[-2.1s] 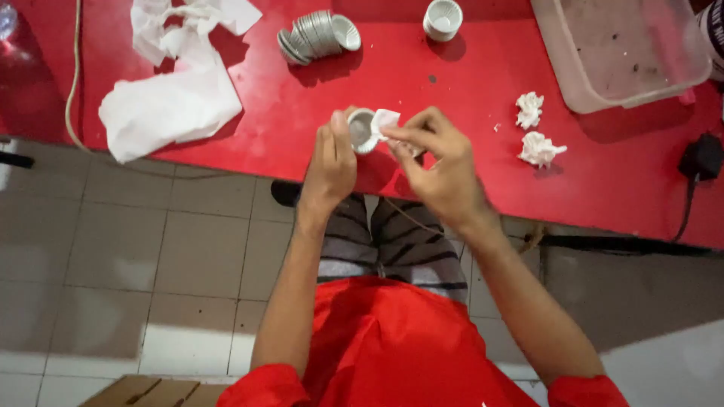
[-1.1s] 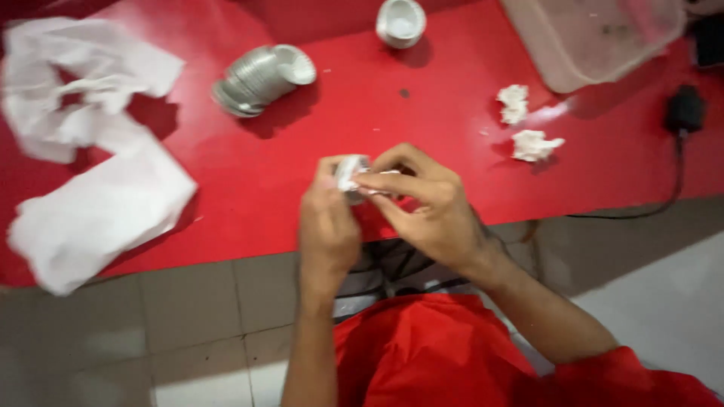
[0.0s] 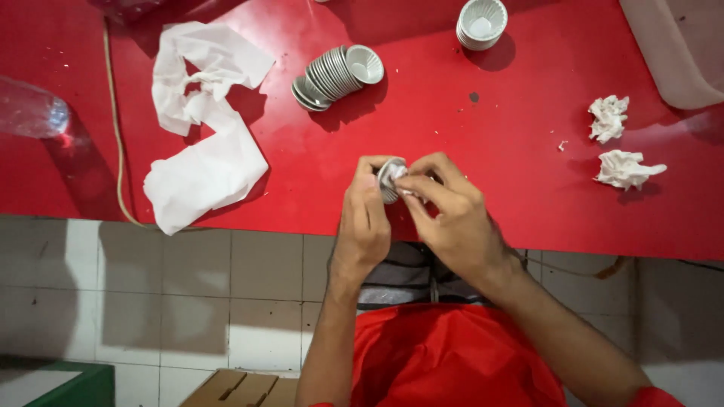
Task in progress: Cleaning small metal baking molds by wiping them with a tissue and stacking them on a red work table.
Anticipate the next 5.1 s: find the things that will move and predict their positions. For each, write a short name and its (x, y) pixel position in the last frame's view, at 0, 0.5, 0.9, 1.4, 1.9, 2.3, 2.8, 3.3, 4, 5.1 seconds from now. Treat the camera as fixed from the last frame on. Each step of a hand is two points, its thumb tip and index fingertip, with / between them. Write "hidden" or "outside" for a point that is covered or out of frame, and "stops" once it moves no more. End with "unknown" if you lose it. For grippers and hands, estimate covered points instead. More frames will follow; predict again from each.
small fluted metal baking mold: (390, 180) (385, 175) (387, 176) (389, 173) (387, 171) (389, 177) (383, 175) (390, 178) (391, 175) outside
crumpled white tissue: (399, 176) (390, 175) (401, 155) (407, 151) (416, 173) (400, 191) (405, 191) (408, 187) (421, 198) outside
left hand: (369, 173)/(402, 170) (362, 175)/(393, 172) (361, 169)/(397, 170) (361, 169)/(394, 172) (355, 168)/(392, 171) (363, 174)/(394, 174) (355, 170)/(387, 170) (364, 176)/(395, 177) (360, 171)/(395, 171) outside
right hand: (403, 192)/(394, 184) (380, 189)/(376, 181) (403, 172)/(397, 165) (396, 164)/(393, 153) (416, 187)/(411, 177) (396, 204)/(391, 201) (397, 203)/(394, 199) (389, 195)/(384, 190) (406, 206)/(402, 206) outside

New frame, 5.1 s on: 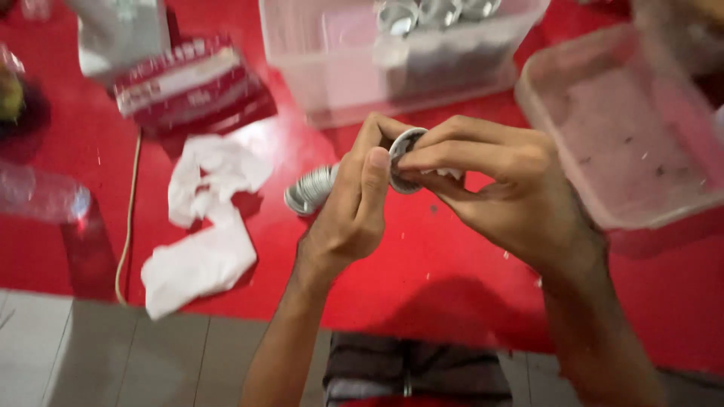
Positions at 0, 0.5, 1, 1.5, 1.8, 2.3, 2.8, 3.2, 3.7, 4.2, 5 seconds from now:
small fluted metal baking mold: (407, 159) (479, 45) (430, 67) (430, 83) (435, 87) (440, 81) (476, 76) (378, 156) (342, 280) (344, 331) (378, 384)
crumpled white tissue: (439, 172) (488, 52) (459, 78) (460, 99) (458, 103) (454, 110) (492, 40) (398, 172) (341, 316) (358, 363) (404, 362)
left hand: (382, 150)/(419, 152) (460, 5)/(494, 39) (409, 35)/(456, 69) (424, 53)/(403, 104) (427, 53)/(430, 113) (422, 54)/(433, 109) (464, 42)/(496, 73) (350, 176)/(392, 143) (320, 340)/(360, 264) (313, 387)/(349, 300) outside/(381, 337)
right hand: (407, 172)/(398, 166) (481, 82)/(476, 52) (452, 130)/(428, 123) (475, 138)/(455, 114) (449, 135)/(434, 130) (456, 88)/(457, 76) (467, 53)/(482, 40) (396, 212)/(368, 191) (348, 324)/(315, 335) (351, 374)/(316, 390) (394, 355)/(372, 367)

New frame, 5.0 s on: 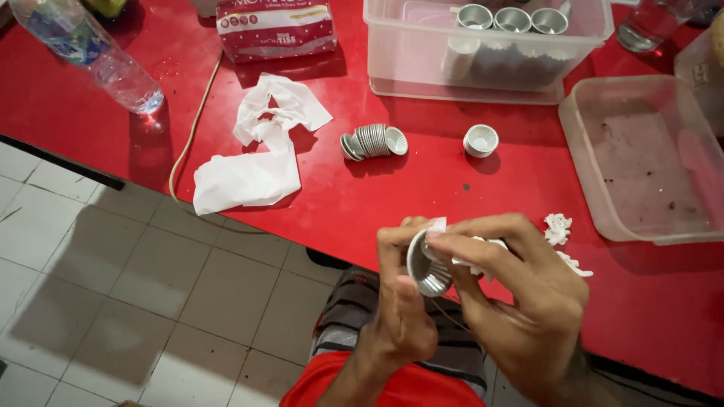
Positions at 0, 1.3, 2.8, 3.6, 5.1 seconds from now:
crumpled white tissue: (458, 245) (451, 242) (465, 258) (458, 252) (454, 268)
left hand: (399, 283)/(432, 237) (409, 272)/(440, 250) (423, 279)/(426, 254) (418, 280)/(428, 244) (417, 283)/(428, 250)
right hand: (446, 244)/(433, 241) (447, 247)/(432, 239) (479, 264)/(452, 248) (459, 250)/(446, 238) (446, 276)/(445, 260)

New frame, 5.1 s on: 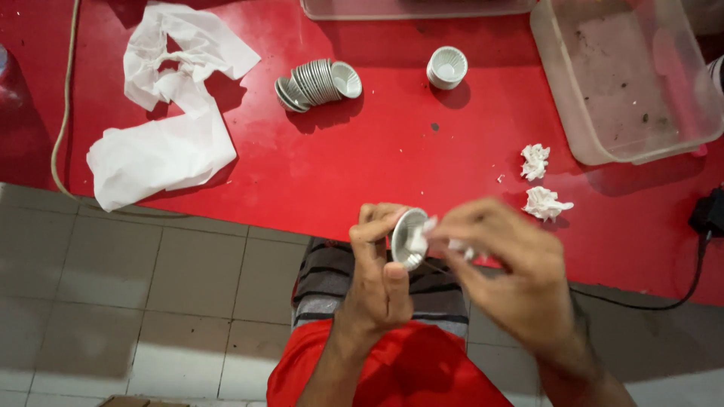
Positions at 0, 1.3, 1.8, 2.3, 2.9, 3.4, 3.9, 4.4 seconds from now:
small fluted metal baking mold: (409, 239) (429, 225) (430, 234) (394, 207) (384, 208) stops
crumpled white tissue: (436, 239) (459, 226) (471, 244) (423, 217) (410, 211) (403, 219) (403, 226) (401, 220)
left hand: (396, 266)/(402, 220) (423, 253)/(415, 214) (428, 255)/(429, 212) (392, 223)/(390, 181) (381, 229)/(387, 186) stops
right hand: (427, 248)/(425, 232) (453, 234)/(444, 216) (452, 249)/(437, 240) (406, 219)/(404, 213) (400, 219)/(393, 211) (395, 225)/(391, 221) (407, 229)/(395, 231) (402, 229)/(392, 226)

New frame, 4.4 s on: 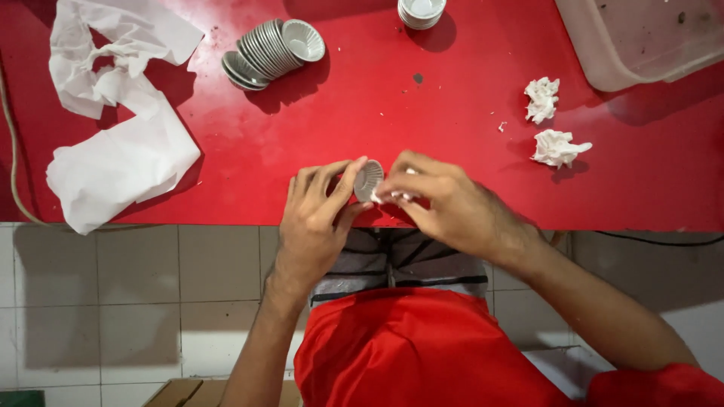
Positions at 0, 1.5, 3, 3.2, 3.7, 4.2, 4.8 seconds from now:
small fluted metal baking mold: (369, 181) (368, 179) (367, 195) (384, 205) (391, 204) (379, 203) (398, 217)
crumpled white tissue: (391, 193) (389, 187) (440, 190) (450, 190) (411, 239) (411, 239) (435, 214)
left hand: (372, 203)/(364, 157) (373, 200)/(363, 157) (365, 217)/(360, 161) (398, 231)/(371, 176) (383, 217)/(381, 177) (388, 224)/(368, 178) (392, 235)/(400, 191)
right hand: (395, 203)/(382, 202) (380, 195)/(376, 193) (422, 194)/(416, 189) (432, 189)/(431, 180) (393, 246)/(392, 246) (395, 256)/(394, 253) (416, 216)/(410, 211)

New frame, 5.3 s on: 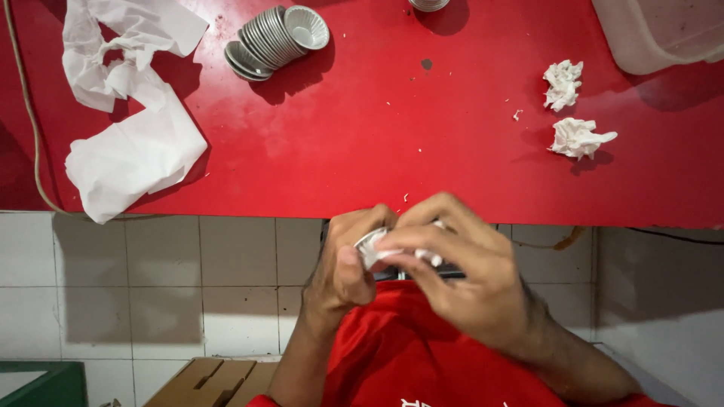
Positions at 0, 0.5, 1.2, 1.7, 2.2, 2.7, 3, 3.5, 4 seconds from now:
small fluted metal baking mold: (371, 248) (387, 219) (401, 228) (382, 222) (383, 215) (413, 214) (434, 230) (430, 239) (425, 230)
crumpled white tissue: (396, 248) (413, 243) (444, 209) (431, 237) (424, 254) (460, 219) (465, 213) (471, 218) (446, 233)
left hand: (351, 246)/(384, 257) (373, 212)/(417, 229) (378, 213)/(426, 230) (366, 213)/(412, 217) (360, 212)/(410, 210) (388, 227)/(430, 187) (433, 259)/(435, 196) (430, 269)/(424, 206) (428, 256)/(422, 195)
right hand: (389, 256)/(378, 246) (396, 240)/(392, 226) (427, 197)/(434, 191) (411, 230)/(418, 226) (407, 245)/(414, 246) (448, 206)/(453, 212) (455, 205)/(446, 198) (471, 233)/(469, 202) (449, 251)/(437, 240)

